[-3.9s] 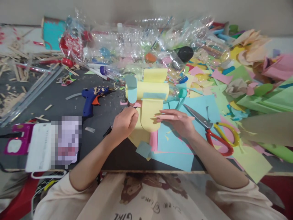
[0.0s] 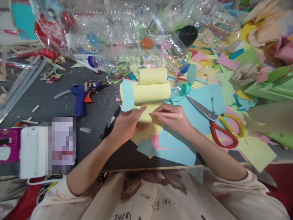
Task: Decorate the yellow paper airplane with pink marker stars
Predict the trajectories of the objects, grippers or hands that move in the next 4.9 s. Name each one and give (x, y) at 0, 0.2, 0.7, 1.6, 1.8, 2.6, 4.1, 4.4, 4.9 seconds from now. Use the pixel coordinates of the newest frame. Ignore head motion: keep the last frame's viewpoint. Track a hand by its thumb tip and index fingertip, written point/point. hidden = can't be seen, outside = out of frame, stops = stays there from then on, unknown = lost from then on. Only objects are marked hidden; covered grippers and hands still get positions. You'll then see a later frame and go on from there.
pink marker: (167, 115) (171, 115) (176, 112) (192, 114) (182, 116) (183, 118) (174, 130) (172, 134) (169, 138)
right hand: (154, 114)/(155, 119) (158, 114)/(160, 119) (163, 112)/(168, 117) (177, 110)/(177, 115) (169, 113)/(169, 117) (169, 113)/(171, 119) (161, 124)/(163, 132) (159, 128)/(161, 135) (157, 132)/(156, 137)

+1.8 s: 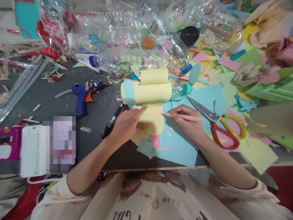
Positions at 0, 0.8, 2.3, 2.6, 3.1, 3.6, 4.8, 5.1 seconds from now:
pink marker: (182, 117) (184, 118) (175, 131) (173, 134) (169, 139) (173, 134) (170, 117) (169, 120)
right hand: (170, 113)/(170, 118) (170, 113)/(172, 119) (161, 125)/(164, 133) (159, 129)/(162, 136) (157, 133)/(156, 138) (159, 129)/(157, 134) (160, 116)/(154, 114) (159, 119)/(153, 119)

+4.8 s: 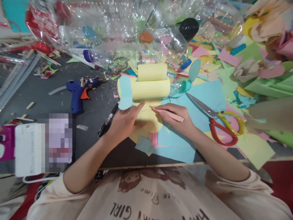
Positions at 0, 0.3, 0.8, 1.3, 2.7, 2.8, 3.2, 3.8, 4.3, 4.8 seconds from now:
pink marker: (168, 114) (167, 117) (168, 125) (167, 132) (171, 110) (172, 111) (177, 115) (179, 119) (174, 113) (161, 116)
right hand: (158, 113)/(152, 111) (158, 116)/(151, 116) (157, 123)/(152, 126) (156, 130)/(150, 134) (162, 108)/(155, 109) (163, 109)/(157, 112) (165, 113)/(165, 121) (171, 119)/(171, 126) (165, 110)/(163, 114) (153, 119)/(148, 116)

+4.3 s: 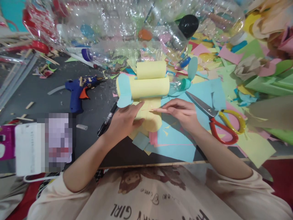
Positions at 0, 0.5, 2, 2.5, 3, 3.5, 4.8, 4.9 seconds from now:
pink marker: (174, 111) (161, 115) (180, 123) (183, 113) (172, 106) (171, 107) stops
right hand: (165, 108)/(162, 112) (153, 117)/(148, 114) (171, 125)/(165, 130) (172, 111)/(172, 117) (161, 105)/(160, 105) (161, 106)/(158, 106) (161, 107)/(158, 108) (161, 108)/(158, 110)

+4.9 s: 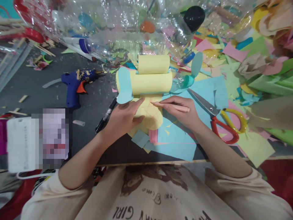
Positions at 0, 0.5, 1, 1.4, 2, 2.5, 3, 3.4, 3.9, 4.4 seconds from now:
right hand: (162, 105)/(158, 107) (163, 104)/(159, 105) (163, 104)/(159, 106) (163, 105)/(160, 108) (163, 105)/(161, 108) (160, 107)/(158, 109) (160, 106)/(160, 109) (160, 107)/(159, 110) (164, 104)/(164, 109) (158, 110)/(158, 112)

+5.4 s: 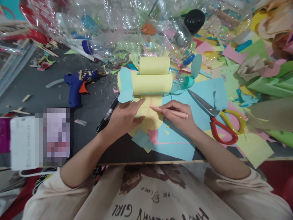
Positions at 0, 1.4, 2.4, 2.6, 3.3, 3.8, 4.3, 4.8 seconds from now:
left hand: (141, 114)/(143, 101) (141, 114)/(143, 101) (141, 115)/(143, 102) (143, 116)/(145, 102) (150, 136)/(154, 128) (151, 139)/(154, 130) stops
right hand: (160, 110)/(159, 113) (159, 111)/(161, 117) (163, 108)/(163, 112) (165, 107)/(161, 106) (163, 110)/(159, 110) (161, 112)/(158, 113) (160, 115)/(158, 117) (159, 113)/(159, 116)

